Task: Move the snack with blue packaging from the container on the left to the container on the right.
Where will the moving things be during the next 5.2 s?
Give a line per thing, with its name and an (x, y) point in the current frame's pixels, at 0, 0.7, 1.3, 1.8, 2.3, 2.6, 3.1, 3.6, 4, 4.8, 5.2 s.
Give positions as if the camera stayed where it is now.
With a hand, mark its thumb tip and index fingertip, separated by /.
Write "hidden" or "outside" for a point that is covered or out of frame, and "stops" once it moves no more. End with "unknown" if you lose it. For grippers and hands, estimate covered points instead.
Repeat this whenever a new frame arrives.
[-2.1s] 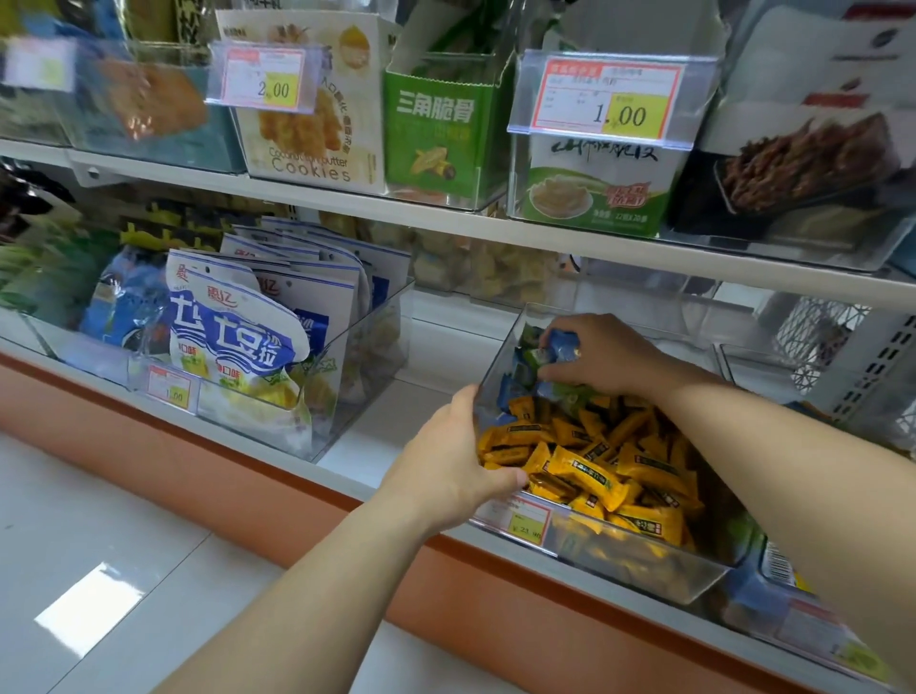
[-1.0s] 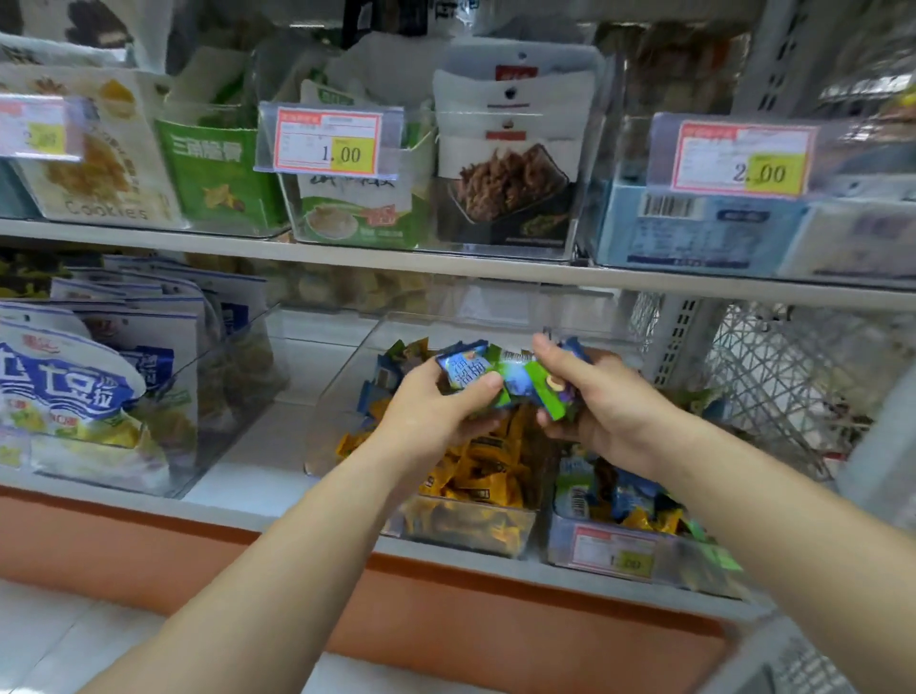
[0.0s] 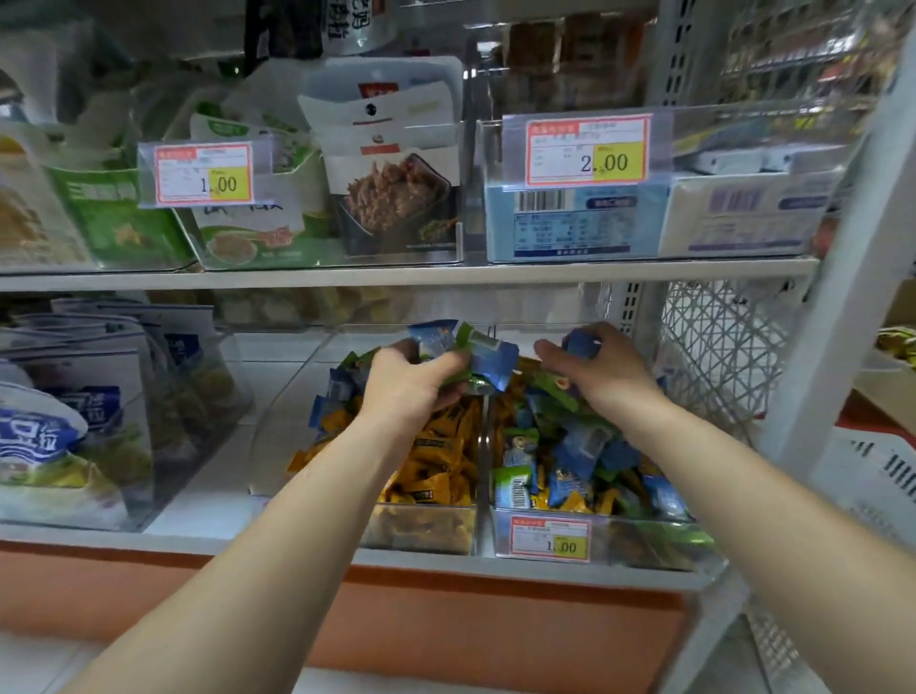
handful of blue-green snack packets: (484, 355) (568, 370) hidden hidden hidden hidden hidden hidden hidden hidden hidden
handful of blue-green snack packets: hidden hidden hidden (324, 393) (231, 412) (235, 413) (230, 412) (321, 404) (295, 415) (225, 425) (211, 430)
left hand: (464, 352)/(456, 349) (438, 417)/(427, 392) (365, 460)/(355, 437) (341, 406)/(319, 368) (231, 416)/(226, 394) (234, 417)/(231, 395) (228, 415)/(225, 386) (333, 388)/(323, 371) (309, 417)/(294, 379) (242, 426)/(223, 396) (234, 429)/(212, 401)
right hand: (535, 334)/(562, 334) (543, 365)/(548, 356) (391, 395)/(363, 391) (328, 375)/(326, 368) (315, 429)/(335, 379) (312, 424)/(331, 390) (319, 366)/(328, 359) (329, 379)/(343, 379) (295, 378)/(296, 400) (357, 340)/(348, 341) (329, 393)/(348, 338)

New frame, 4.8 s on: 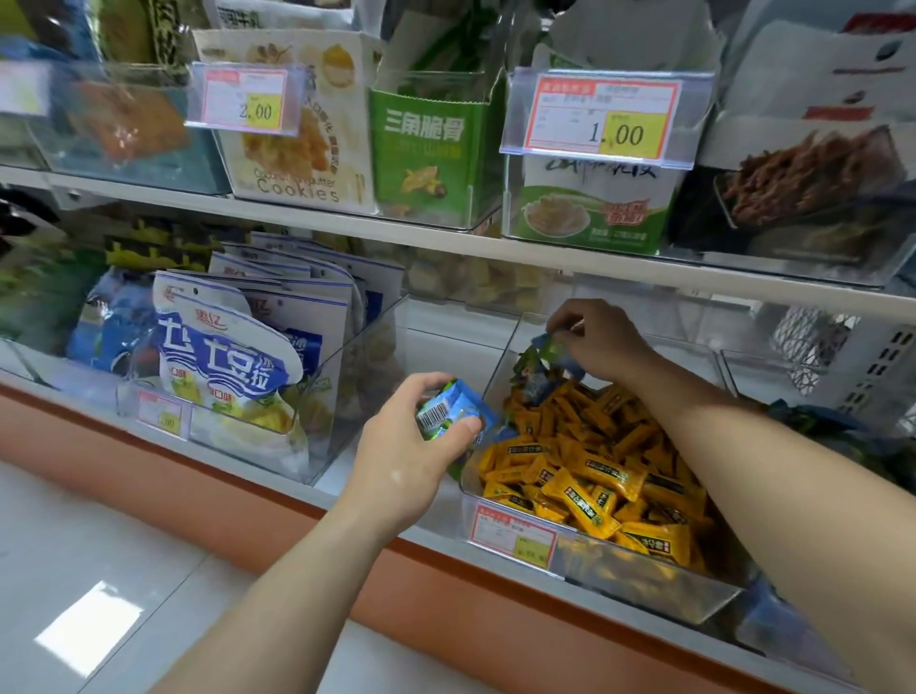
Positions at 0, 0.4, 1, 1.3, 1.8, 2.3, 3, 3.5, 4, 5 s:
handful of blue-green snack packets: (454, 412) (443, 414) (443, 406) (498, 398) (891, 435) hidden hidden hidden hidden hidden
handful of blue-green snack packets: (545, 358) (530, 361) (536, 356) (635, 359) outside hidden hidden hidden hidden hidden
handful of blue-green snack packets: hidden hidden hidden hidden (637, 370) (637, 370) (637, 370) (652, 381) (626, 399) (455, 428)
left hand: (473, 417)/(455, 379) (464, 419)/(449, 383) (465, 411)/(447, 374) (526, 402)/(502, 364) outside/(878, 394) (874, 517)/(791, 401) (641, 500)/(617, 463) (672, 388)/(659, 355) (643, 411)/(640, 397) (461, 426)/(455, 406)
right hand: (555, 335)/(547, 335) (507, 386)/(528, 327) (516, 375)/(524, 354) (598, 377)/(608, 366) outside (869, 430)/(878, 389) (721, 444)/(734, 390) (733, 442)/(732, 384) (723, 441)/(732, 389) (498, 427)/(497, 421)

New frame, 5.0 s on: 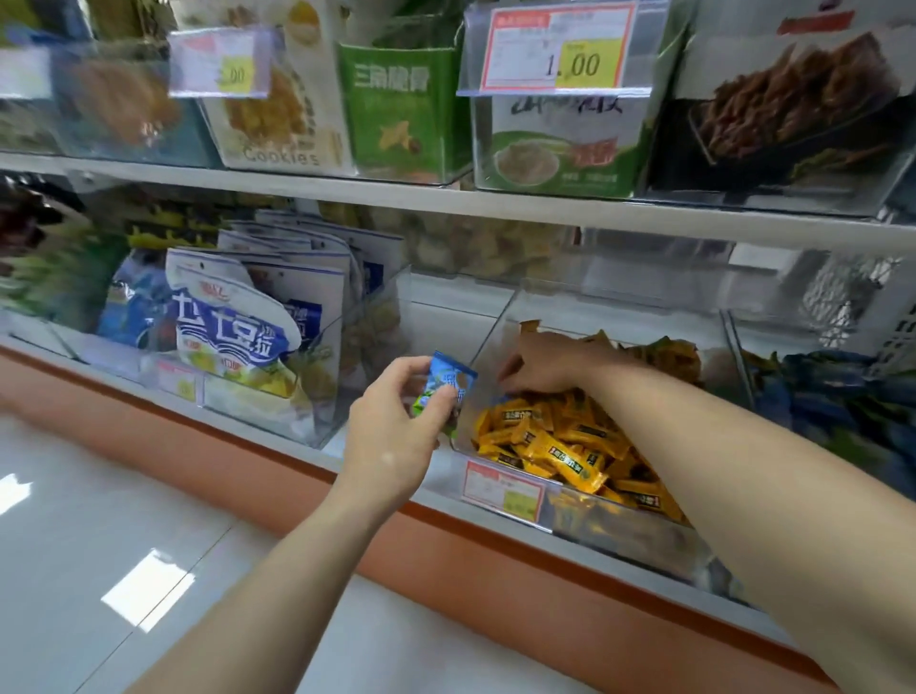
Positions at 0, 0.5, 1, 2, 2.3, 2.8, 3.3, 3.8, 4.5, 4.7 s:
handful of blue-green snack packets: (445, 388) (448, 393) (492, 358) (566, 411) (564, 399) (568, 401) (640, 377) (861, 462) hidden hidden
left hand: (449, 385)/(444, 367) (452, 391)/(447, 371) (494, 354)/(482, 344) (587, 418)/(565, 382) (586, 410)/(566, 376) (585, 407)/(567, 380) (634, 383)/(604, 359) (847, 482)/(797, 423) (699, 404)/(682, 380) (725, 401)/(726, 370)
right hand: (496, 391)/(496, 387) (503, 401)/(501, 390) (559, 332)/(565, 326) (661, 363)/(647, 338) (649, 350)/(631, 329) (658, 356)/(653, 355) (703, 340)/(692, 352) (843, 460)/(824, 426) (832, 387)/(844, 336) (732, 415)/(749, 348)

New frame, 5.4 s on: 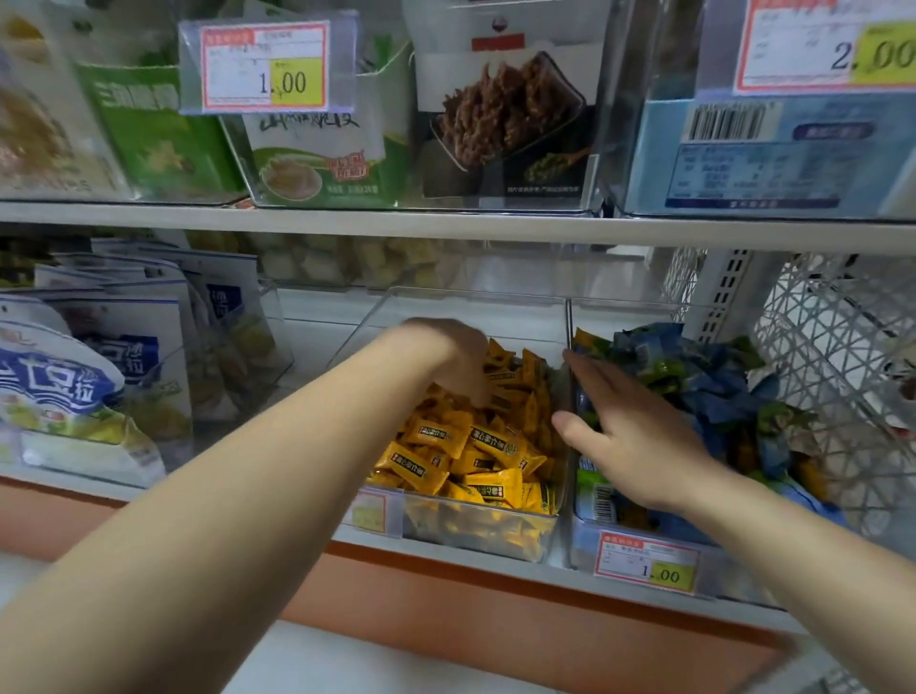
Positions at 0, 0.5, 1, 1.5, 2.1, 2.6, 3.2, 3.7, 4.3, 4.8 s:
blue-green snack packet: hidden (527, 368) (528, 371) (528, 373) (507, 319) (630, 353) hidden hidden hidden hidden
blue-green snack packet: hidden hidden hidden hidden hidden hidden hidden hidden (540, 351) (690, 378)
left hand: (486, 390)/(459, 379) (502, 385)/(512, 360) (551, 374)/(540, 343) (532, 382)/(524, 363) (510, 316)/(507, 312) (572, 366)/(568, 340) (546, 371)/(543, 351) (539, 393)/(536, 380) (528, 340)/(519, 332) (466, 356)/(462, 349)
right hand: (552, 410)/(565, 344) (553, 409)/(565, 342) (556, 411)/(564, 343) (560, 412)/(564, 342) (545, 406)/(569, 334) (643, 341)/(638, 336) (549, 418)/(559, 344) (553, 429)/(560, 347) (548, 368)/(550, 321) (665, 374)/(668, 372)

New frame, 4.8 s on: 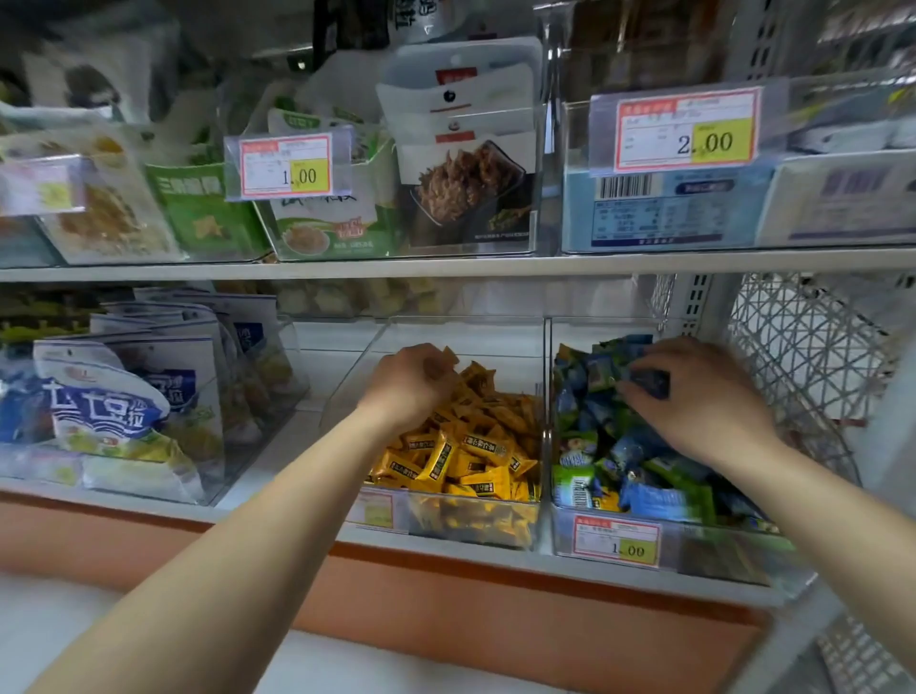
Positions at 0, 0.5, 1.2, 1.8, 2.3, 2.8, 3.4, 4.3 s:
blue-green snack packet: hidden hidden hidden hidden hidden hidden (473, 351) (617, 354)
left hand: (457, 373)/(454, 368) (489, 423)/(494, 398) (493, 399)/(468, 397) (524, 425)/(487, 392) (497, 405)/(499, 396) (474, 391)/(472, 370) (477, 375)/(474, 329) (497, 395)/(493, 384)
right hand: (626, 380)/(631, 378) (524, 458)/(519, 407) (521, 460)/(517, 412) (524, 461)/(516, 412) (523, 463)/(518, 416) (522, 464)/(520, 420) (515, 400)/(523, 341) (608, 359)/(600, 344)

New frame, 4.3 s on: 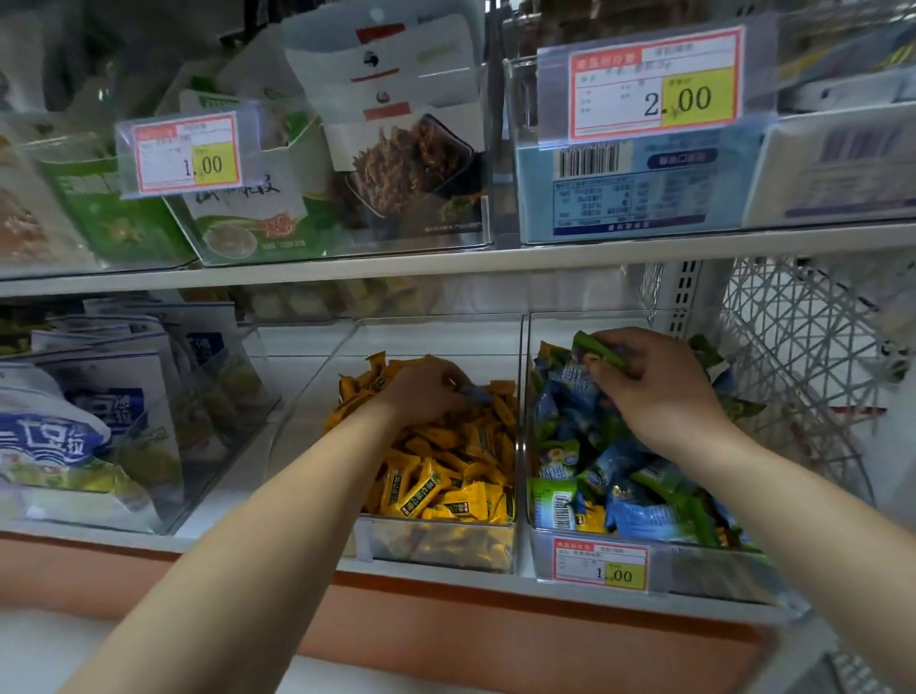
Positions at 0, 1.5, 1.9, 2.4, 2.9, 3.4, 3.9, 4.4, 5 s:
blue-green snack packet: (477, 393) (598, 346) hidden hidden hidden hidden hidden hidden hidden
blue-green snack packet: hidden (392, 384) (391, 379) (400, 372) (390, 361) (413, 383) (646, 349) hidden hidden
left hand: (473, 400)/(469, 388) (403, 451)/(394, 416) (398, 454)/(391, 418) (383, 466)/(380, 413) (383, 465)/(383, 413) (415, 379)/(421, 357) (494, 454)/(487, 416) (428, 468)/(421, 434) (372, 470)/(368, 430)
right hand: (587, 359)/(578, 343) (582, 355)/(606, 303) (397, 386)/(406, 384) (390, 386)/(411, 390) (399, 360)/(411, 362) (429, 371)/(440, 370) (620, 356)/(628, 323) (559, 339)/(571, 305) (416, 444)/(419, 416)

